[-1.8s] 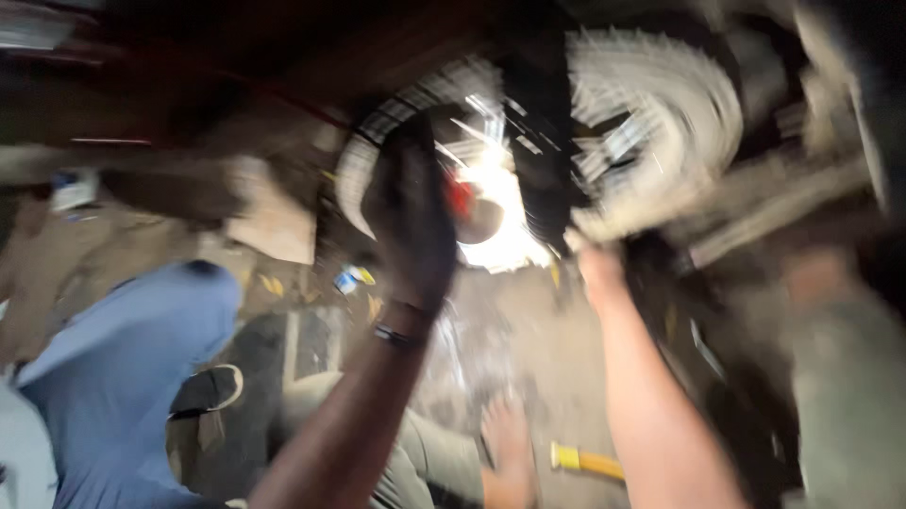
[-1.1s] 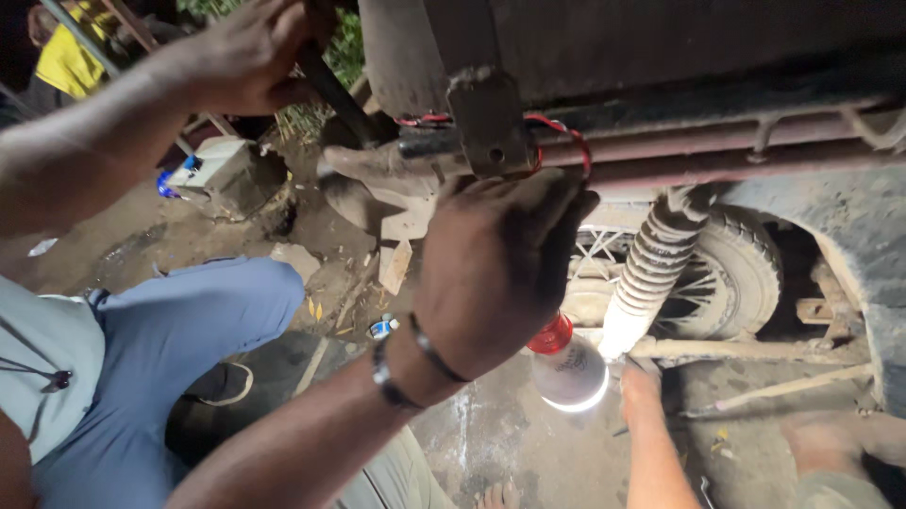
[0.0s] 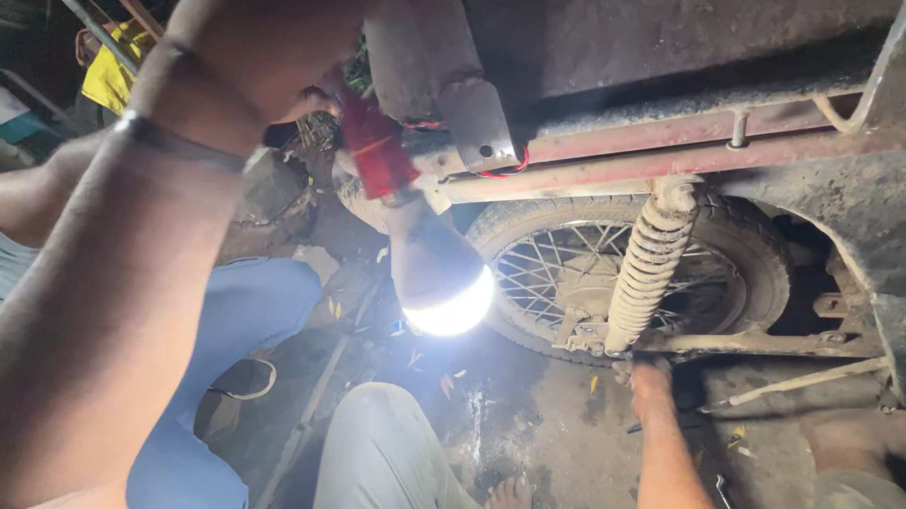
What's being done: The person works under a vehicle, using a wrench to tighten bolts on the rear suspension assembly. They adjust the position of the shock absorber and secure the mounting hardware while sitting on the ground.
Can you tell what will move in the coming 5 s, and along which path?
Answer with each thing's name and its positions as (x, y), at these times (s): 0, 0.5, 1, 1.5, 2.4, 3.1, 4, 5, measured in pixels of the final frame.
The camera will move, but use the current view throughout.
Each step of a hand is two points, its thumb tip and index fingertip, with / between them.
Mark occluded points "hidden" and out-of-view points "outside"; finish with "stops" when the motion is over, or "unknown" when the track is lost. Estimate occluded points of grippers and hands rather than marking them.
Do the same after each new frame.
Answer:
light bulb with red holder and wire: (425, 254) (410, 400) (376, 318) (471, 358) (431, 381) outside (849, 487) hidden
left hand: (345, 29)/(357, 15) (450, 232)/(425, 225) (410, 151)/(419, 135) (397, 182)/(419, 171) (335, 198)/(323, 193) outside outside outside
right hand: (632, 354)/(633, 343) (631, 351)/(630, 337) (584, 378)/(577, 378) (530, 275)/(546, 260) (625, 376)/(565, 378) unknown

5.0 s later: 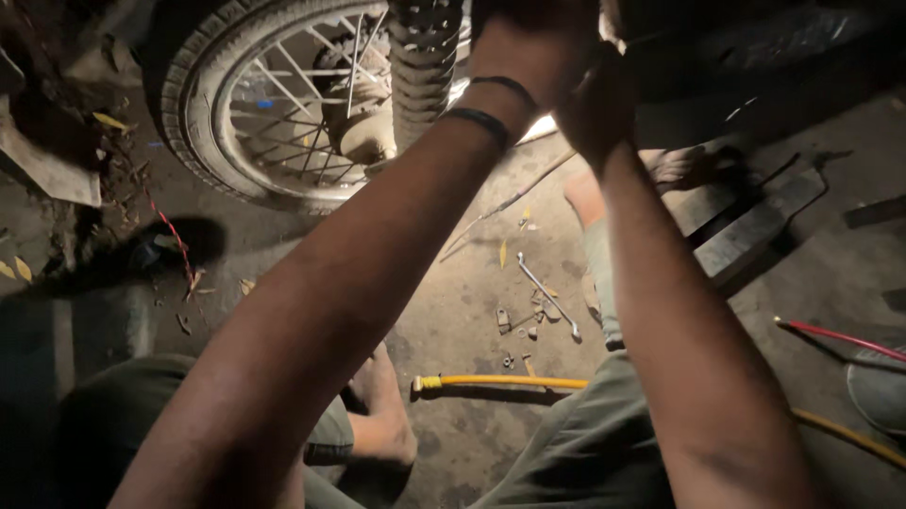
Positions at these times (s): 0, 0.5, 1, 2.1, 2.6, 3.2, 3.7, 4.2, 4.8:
light bulb with red holder and wire: hidden hidden (571, 75) (560, 99) (560, 99) (560, 99) (560, 99) hidden hidden
flat metal brake stay arm: (566, 169) (566, 169) (566, 169) (566, 169) (566, 169) (566, 169) (566, 169) (502, 169) (419, 169)
left hand: (587, 35)/(576, 20) (591, 59)/(589, 43) (551, 91)/(544, 86) (408, 229)/(397, 213) (386, 218)/(383, 203) (371, 223)/(373, 214) (364, 220)/(371, 202) (353, 191)/(362, 185) (397, 175)/(410, 171)
right hand: (545, 66)/(574, 59) (558, 90)/(580, 87) (549, 101)/(568, 108) (473, 201)/(467, 186) (442, 159)/(440, 147) (443, 140)/(443, 124) (445, 139)/(438, 134) (418, 144)/(413, 138) (431, 154)/(417, 155)

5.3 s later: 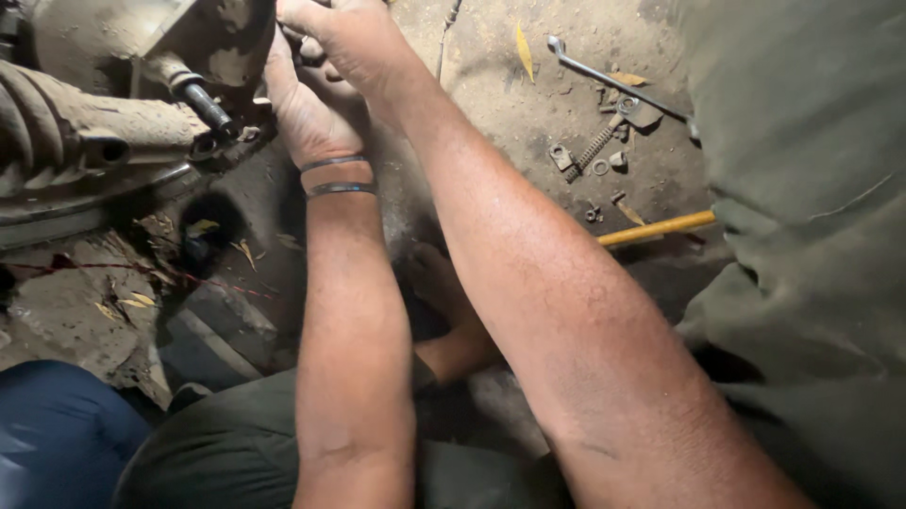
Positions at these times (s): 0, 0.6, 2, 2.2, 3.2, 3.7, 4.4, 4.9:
small metal bracket with bolt: (561, 157) (561, 157) (350, 119) (297, 100) (249, 65) (240, 99) (244, 97) (247, 95)
left hand: (265, 29)/(291, 23) (262, 65)/(301, 28) (245, 76)/(274, 38) (249, 79)/(283, 47) (255, 73)/(273, 57) (270, 84)/(291, 72) (261, 89)/(293, 78) (279, 93)/(299, 82)
right hand: (284, 14)/(282, 18) (274, 18)/(283, 34) (349, 94)/(337, 90) (309, 75)/(294, 70) (265, 58)/(262, 40) (251, 65)/(264, 43) (243, 56)/(259, 39) (252, 50)/(262, 50)

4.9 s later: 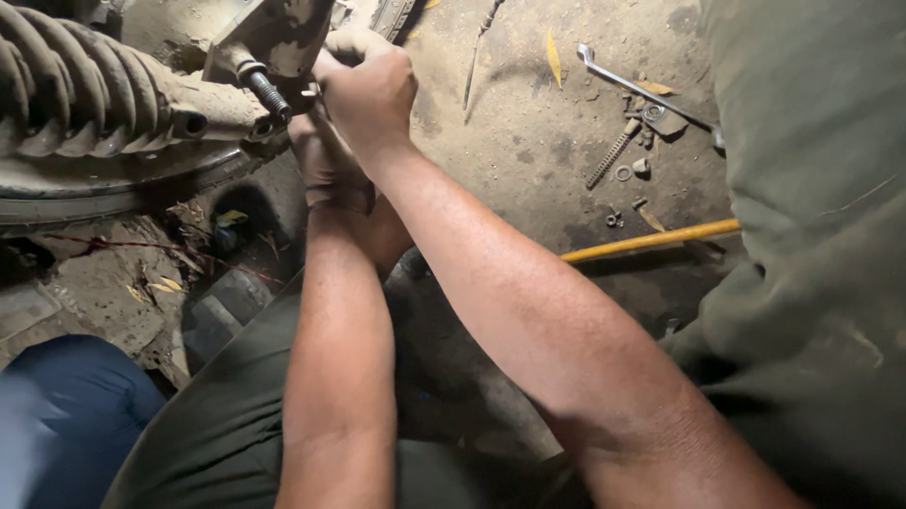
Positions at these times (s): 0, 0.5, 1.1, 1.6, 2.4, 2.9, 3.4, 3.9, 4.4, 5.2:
left hand: (330, 94)/(347, 86) (351, 105)/(325, 90) (292, 78)/(309, 46) (301, 62)/(328, 47) (300, 83)/(318, 58) (300, 84)/(314, 57) (292, 71)/(319, 41) (300, 52)/(323, 33) (302, 56)/(319, 41) (298, 59)/(317, 50)
right hand: (313, 50)/(321, 52) (319, 32)/(325, 39) (400, 35)/(400, 30) (393, 19)/(409, 23) (310, 30)/(320, 44) (320, 20)/(331, 35) (413, 4)/(438, 13) unknown

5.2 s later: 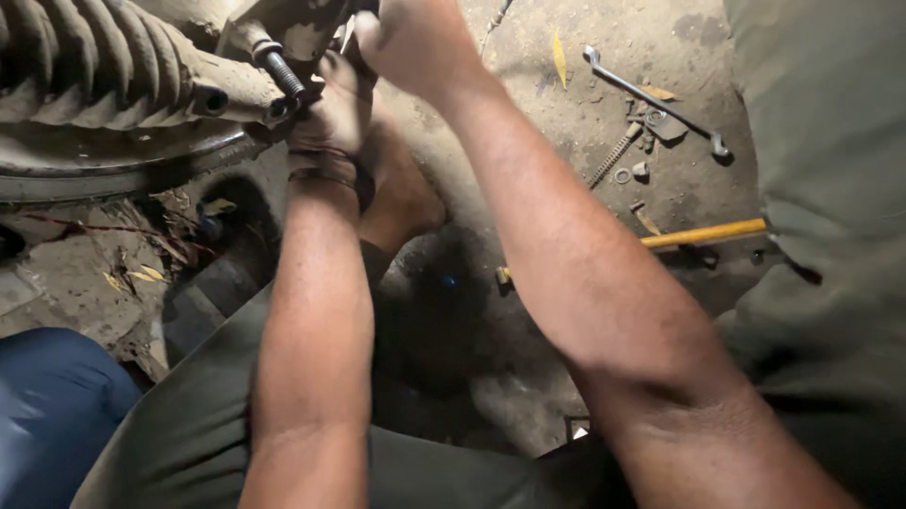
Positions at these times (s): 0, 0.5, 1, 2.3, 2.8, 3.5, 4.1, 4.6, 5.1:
small hex nut: (606, 225) (606, 225) (606, 225) (606, 225) (561, 194) (494, 147) (346, 76) (344, 80) hidden

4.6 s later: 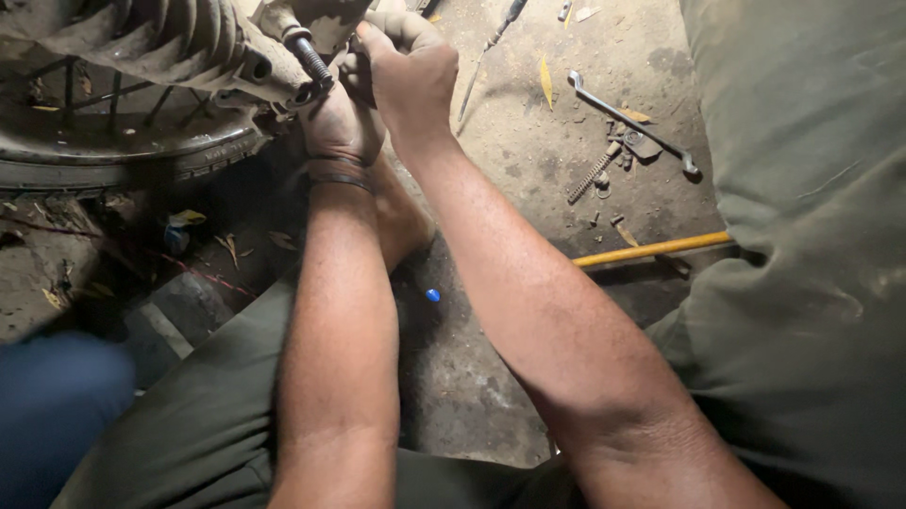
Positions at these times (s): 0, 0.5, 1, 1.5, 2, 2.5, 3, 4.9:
silver ring wrench: (633, 124) (633, 124) (633, 124) (633, 124) (633, 124) (633, 124) (580, 105) hidden
left hand: (338, 52)/(359, 46) (331, 45)/(363, 37) (374, 67)/(372, 51) (342, 58)/(357, 44) (333, 49)/(356, 33) (317, 45)/(355, 28) (401, 135)/(414, 127) (333, 49)/(343, 41)
right hand: (363, 25)/(357, 22) (364, 23)/(356, 40) (377, 17)/(373, 36) (376, 17)/(367, 46) (371, 14)/(364, 35) (359, 18)/(356, 39) (597, 105)/(615, 87) unknown

